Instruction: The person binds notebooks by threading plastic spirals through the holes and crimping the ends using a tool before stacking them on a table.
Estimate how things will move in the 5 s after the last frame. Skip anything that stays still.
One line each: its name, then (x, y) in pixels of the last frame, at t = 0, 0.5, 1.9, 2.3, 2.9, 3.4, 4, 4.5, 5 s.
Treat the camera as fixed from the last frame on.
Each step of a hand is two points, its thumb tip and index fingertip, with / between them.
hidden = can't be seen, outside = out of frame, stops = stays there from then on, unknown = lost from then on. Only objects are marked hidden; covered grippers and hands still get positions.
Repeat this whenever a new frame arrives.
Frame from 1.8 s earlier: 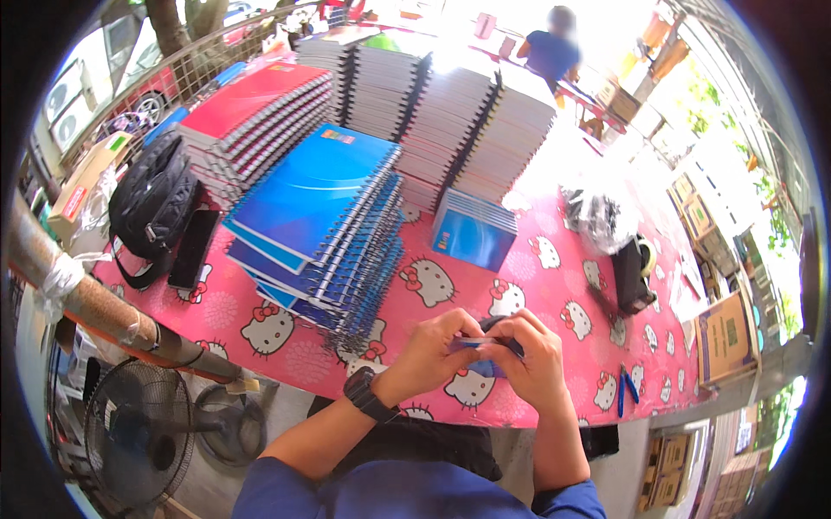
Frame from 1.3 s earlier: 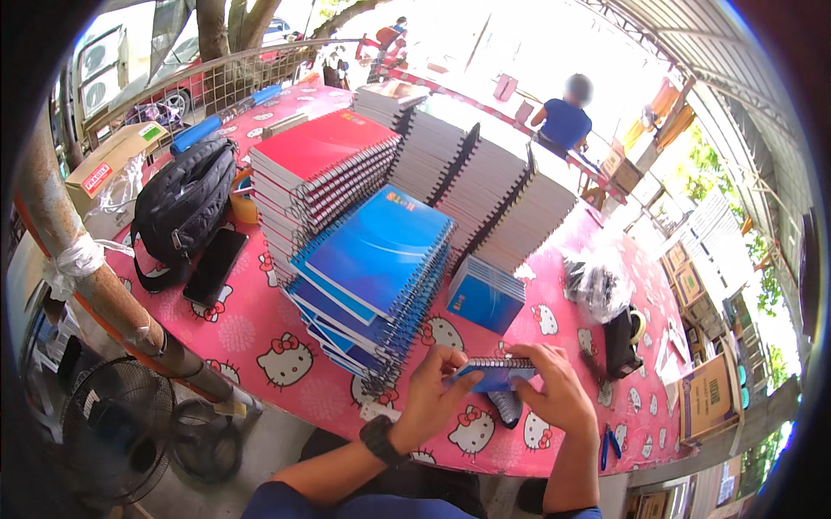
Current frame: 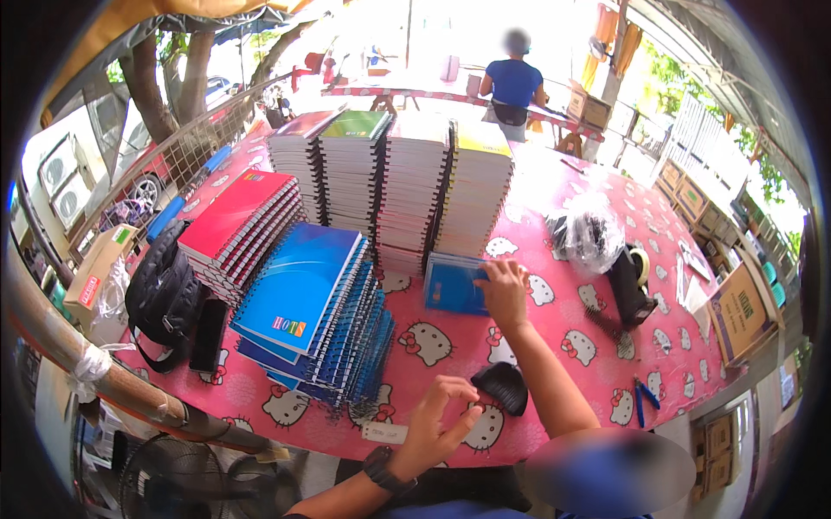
black curved ridged tool: (501, 387) (501, 387) (501, 387) (501, 387) (501, 387) (510, 374) (531, 381) (508, 401) (492, 381)
blue notebook: (457, 288) (458, 358) (465, 386) (464, 386) (464, 388) (465, 389) (464, 396) stops
black spiral coil: hidden hidden (527, 368) (533, 390) (521, 401) (522, 407) (524, 415) (524, 417) (503, 408)
left hand: (478, 411)/(471, 398) (435, 366)/(455, 347) (477, 399)/(483, 386) (476, 398)/(481, 388) (492, 408)/(496, 391) (495, 414)/(499, 400) (470, 413)/(466, 395) (469, 415)/(466, 395) (468, 401)/(446, 379)
right hand: (481, 279)/(483, 267) (483, 398)/(493, 358) (514, 373)/(516, 344) (515, 402)/(514, 390) (510, 404)/(505, 375) (517, 408)/(500, 364) (551, 393)/(524, 387) (521, 417)/(503, 399) (502, 398)/(490, 381)

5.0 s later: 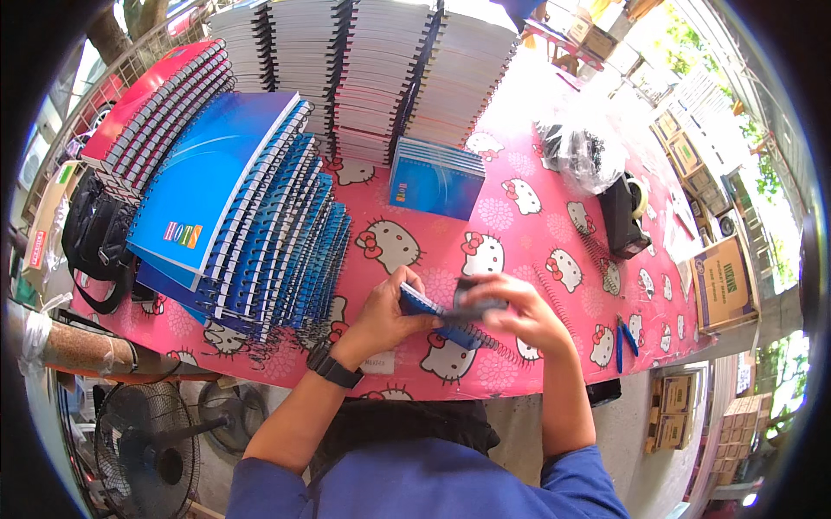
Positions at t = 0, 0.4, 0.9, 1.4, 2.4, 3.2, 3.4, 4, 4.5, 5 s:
black curved ridged tool: (473, 302) (451, 295) (463, 286) stops
blue notebook: (436, 319) (438, 320) (444, 326) (434, 334) (206, 176) stops
blue notebook: (434, 189) (434, 189) (434, 189) (434, 189) (434, 189) (421, 325) (412, 329) (410, 317) (403, 314) (401, 315)
black spiral coil: (486, 340) (465, 327) (451, 308) (440, 332) (253, 178) stops
black spiral coil: (551, 296) hidden hidden hidden hidden hidden hidden (487, 310) (503, 328) (493, 332)
left hand: (441, 321)/(416, 293) (440, 325)/(418, 296) (451, 318)/(431, 298) (448, 328)/(426, 312) (424, 312)/(408, 277) (403, 331)/(426, 310) (402, 341)/(427, 321) (436, 335)/(459, 321) (433, 330)/(451, 316) (432, 330)/(452, 319)
right hand: (483, 324)/(469, 301) (465, 315)/(450, 291) (445, 314)/(450, 291) (433, 330)/(447, 308) (388, 68)/(395, 64) (438, 339)/(442, 322) (490, 310)/(490, 304) (477, 303)/(481, 285) (472, 337)/(470, 316) (469, 334)/(468, 321)

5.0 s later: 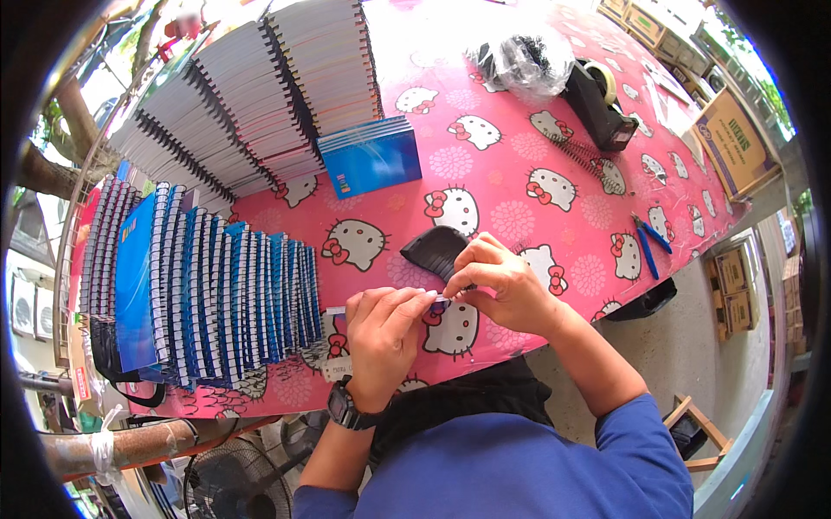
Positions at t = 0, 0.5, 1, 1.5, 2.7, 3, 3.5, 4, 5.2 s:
black curved ridged tool: (435, 250) (435, 250) (458, 286) (475, 314) (437, 279) (430, 304) (405, 295) (439, 263) (439, 263)
blue notebook: (387, 305) (384, 316) (384, 321) (406, 320) (426, 318) (421, 317) (430, 315) (425, 307) (129, 316)
black spiral coil: (475, 293) (488, 301) (490, 331) (511, 350) (486, 322) (474, 325) (455, 317) (429, 305) (115, 272)
left hand: (417, 310)/(430, 294) (446, 323)/(439, 300) (452, 340)/(444, 319) (435, 337)/(427, 328) (420, 328)/(386, 307) (423, 326)/(390, 304) (423, 324)/(389, 303) (423, 315)/(404, 300) (395, 373)/(349, 327)
right hand: (458, 300)/(448, 289) (448, 254)/(434, 234) (484, 318)/(437, 272) (479, 337)/(468, 300) (437, 302)/(437, 263) (434, 314)/(417, 288) (411, 316)/(407, 277) (405, 320)/(401, 295) (79, 176)/(86, 166)

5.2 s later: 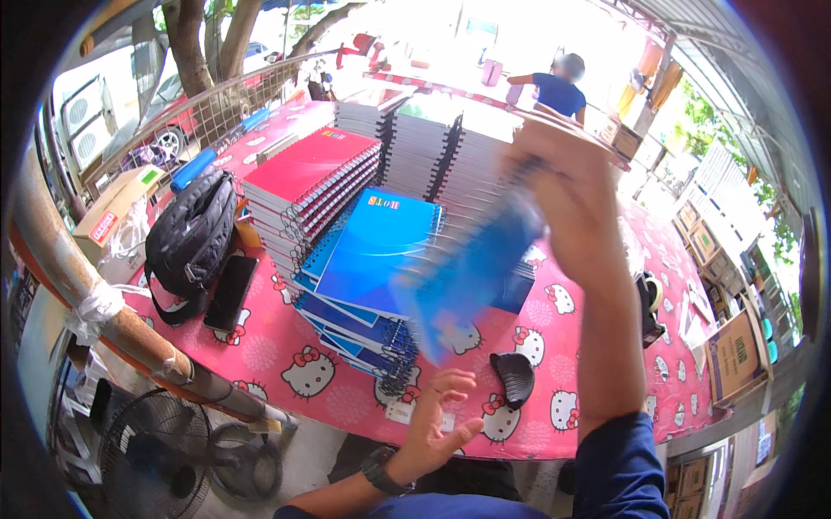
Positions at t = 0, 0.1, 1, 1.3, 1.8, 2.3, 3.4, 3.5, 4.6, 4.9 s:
black curved ridged tool: (514, 376) (514, 376) (514, 376) (514, 376) (514, 376) (514, 376) (514, 376) (514, 376) (520, 394) (515, 412)
blue notebook: (467, 279) (374, 266) (363, 250) stops
blue notebook: (514, 288) (514, 288) (506, 273) (487, 398) (485, 397) (486, 390) (480, 393) (483, 393) (477, 397) (471, 389)
black spiral coil: (448, 240) (333, 237) hidden hidden hidden hidden hidden hidden hidden hidden
black spiral coil: hidden hidden hidden (624, 338) (613, 345) (556, 394) (558, 412) (554, 412) (534, 417) (525, 416)
black spiral coil: hidden hidden hidden hidden hidden (605, 365) (567, 372) (567, 373) hidden hidden
left hand: (482, 424)/(467, 381) (488, 436)/(481, 399) (500, 412)/(504, 397) (468, 405)/(490, 387) (473, 409)/(491, 402) (487, 406)/(496, 395) (506, 428)/(505, 414) (509, 428)/(508, 414) (469, 414)/(473, 398) (473, 412)/(451, 349)
right hand: (516, 187)/(504, 177) (399, 186)/(384, 175) (514, 293)/(523, 280) (487, 412)/(493, 386) (605, 344)/(610, 345) (527, 410)/(525, 393) (554, 386)/(567, 366) (559, 387)/(570, 369) (527, 426)/(514, 396) (528, 423)/(508, 401)

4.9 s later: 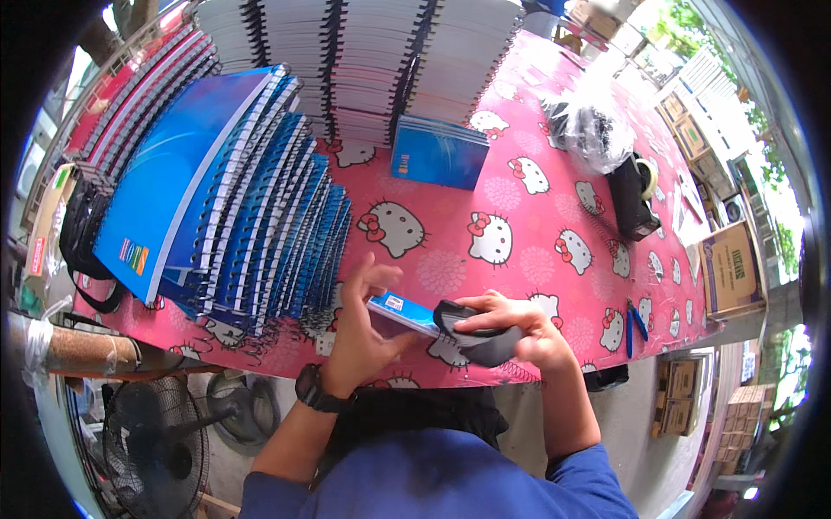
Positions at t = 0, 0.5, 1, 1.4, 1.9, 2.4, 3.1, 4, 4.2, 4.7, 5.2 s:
black curved ridged tool: (478, 335) (464, 295) (447, 271) (447, 258) (457, 261) stops
blue notebook: (405, 315) (423, 310) (429, 313) (417, 308) (421, 342) (400, 350) (174, 160) stops
blue notebook: (438, 158) (438, 158) (438, 158) (438, 158) (438, 158) (438, 158) (438, 158) (430, 318) (418, 320) (421, 317) (426, 319)
black spiral coil: (480, 359) (470, 329) (459, 319) (428, 310) (432, 340) (403, 336) (197, 160) stops
black spiral coil: hidden hidden hidden hidden hidden hidden hidden hidden hidden (530, 293) (527, 335)
left hand: (426, 333)/(382, 256) (426, 308)/(407, 286) (424, 308)/(409, 289) (432, 311)/(415, 287) (437, 332)/(424, 314) (444, 327)/(429, 307) (433, 347)/(420, 303) (438, 335)/(466, 295) (420, 337)/(450, 310) (437, 327)/(445, 309) (443, 328)/(449, 313)
right hand: (493, 354)/(467, 320) (485, 306)/(463, 280) (464, 303)/(439, 279) (430, 310)/(431, 266) (418, 339)/(428, 308) (427, 333)/(427, 307) (337, 48)/(358, 42) (442, 330)/(446, 306) (507, 286)/(506, 264) (523, 295)/(514, 276) (497, 355)/(490, 328)

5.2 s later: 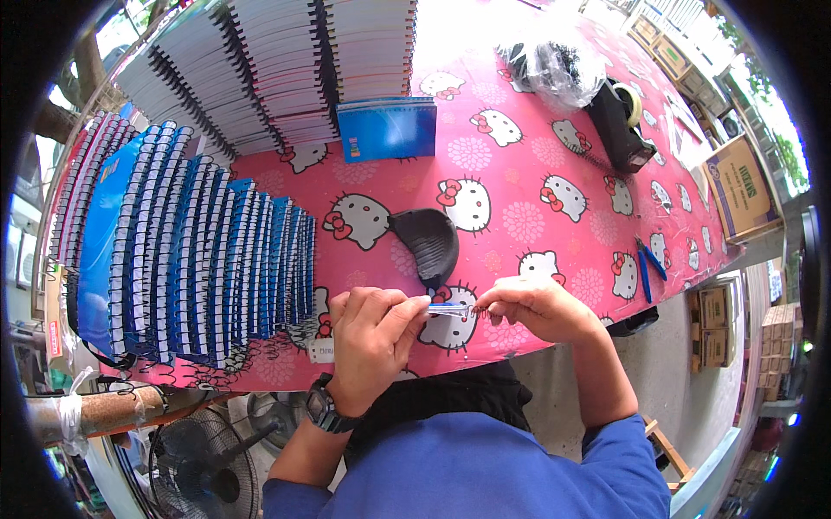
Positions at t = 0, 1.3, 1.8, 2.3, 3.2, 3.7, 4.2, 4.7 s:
black curved ridged tool: (427, 243) (427, 243) (427, 243) (427, 243) (396, 241) (482, 301) (462, 277) (448, 259)
black spiral coil: (500, 313) (484, 294) (482, 295) (486, 320) (492, 341) (483, 335) (476, 328) (458, 302)
left hand: (421, 315)/(422, 299) (451, 310)/(445, 305) (451, 306)/(446, 301) (462, 327)/(457, 306) (428, 330)/(414, 307) (433, 324)/(418, 304) (420, 318)/(377, 264) (415, 311)/(388, 292)
right hand: (489, 331)/(474, 304) (491, 309)/(476, 298) (481, 300)/(472, 291) (477, 314)/(457, 271) (423, 264)/(418, 227) (494, 304)/(489, 290) (478, 287)/(471, 270) (463, 274)/(451, 258)

